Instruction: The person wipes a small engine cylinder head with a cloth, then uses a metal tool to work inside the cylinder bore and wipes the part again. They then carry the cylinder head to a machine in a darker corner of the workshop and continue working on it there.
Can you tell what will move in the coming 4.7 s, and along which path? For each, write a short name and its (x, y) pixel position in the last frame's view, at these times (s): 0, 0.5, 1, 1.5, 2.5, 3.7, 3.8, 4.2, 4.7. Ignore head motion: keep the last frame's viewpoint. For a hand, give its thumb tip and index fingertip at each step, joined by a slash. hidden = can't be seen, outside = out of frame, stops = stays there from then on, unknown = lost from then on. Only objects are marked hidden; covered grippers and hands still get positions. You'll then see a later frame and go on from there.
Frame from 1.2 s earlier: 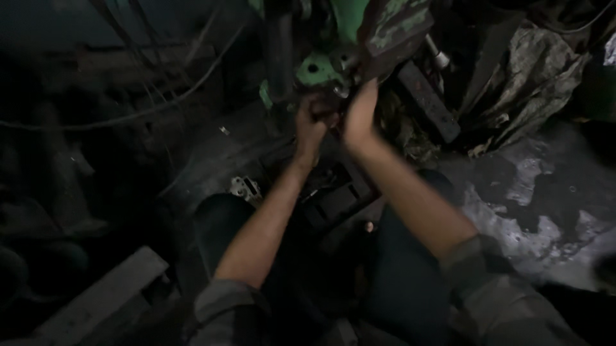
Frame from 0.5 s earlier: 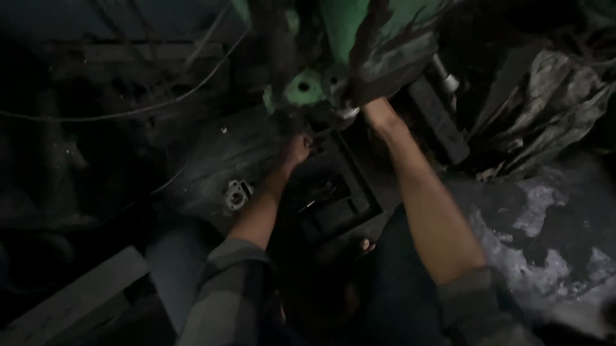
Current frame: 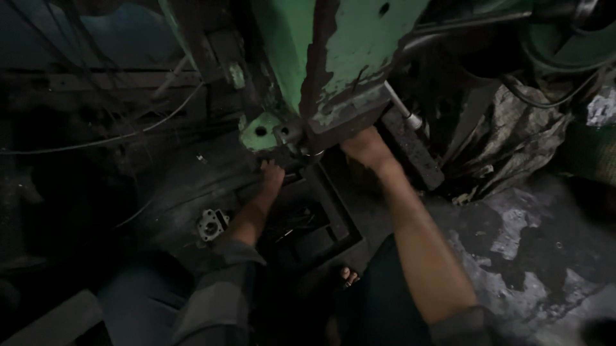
metal T-handle chuck key: hidden (271, 178) (256, 172) (255, 178) (258, 182) (260, 190) stops
round steel drill chuck: (311, 154) (311, 142) (305, 153) (298, 152) (305, 152) (296, 155) (295, 154) (307, 149) (301, 149)
left hand: (284, 170)/(282, 169) (276, 184)/(270, 171) (264, 178)/(255, 168) (259, 180)/(251, 169) (265, 190)/(255, 180) (267, 194)/(257, 183) (270, 195)/(260, 182) (274, 199)/(268, 187) (274, 199)/(266, 187)
right hand: (333, 132)/(332, 106) (337, 108)/(330, 103) (322, 80)/(295, 98) (335, 114)/(338, 92) (334, 95)/(294, 117) (336, 127)/(330, 111) (335, 130)/(328, 113) (329, 101)/(293, 130) (336, 116)/(319, 104)

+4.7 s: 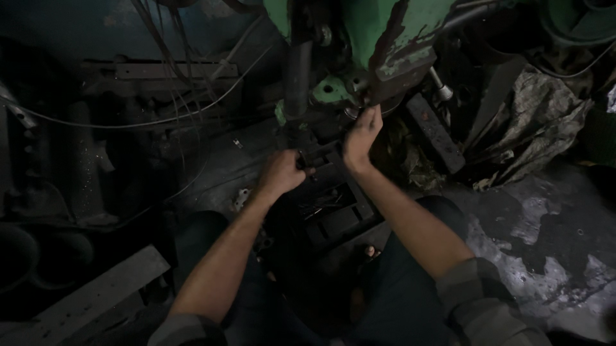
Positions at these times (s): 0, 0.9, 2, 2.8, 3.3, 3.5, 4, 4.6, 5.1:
metal T-handle chuck key: (304, 164) (301, 164) (302, 165) (321, 152) (327, 147) (329, 144) (322, 143) (318, 138) (334, 129)
left hand: (313, 172)/(305, 163) (310, 172)/(302, 162) (310, 174)/(302, 166) (330, 157)/(327, 151) (337, 156)/(332, 147) (339, 154)/(332, 145) (282, 140)/(274, 124) (215, 136)/(224, 93) (244, 116)/(241, 63)
right hand: (377, 91)/(360, 84) (382, 96)/(370, 84) (370, 83)/(351, 82) (339, 166)/(338, 151) (348, 156)/(353, 154) (346, 158)/(352, 151) (338, 139)/(368, 110) (344, 131)/(358, 106) (342, 128)/(358, 97)

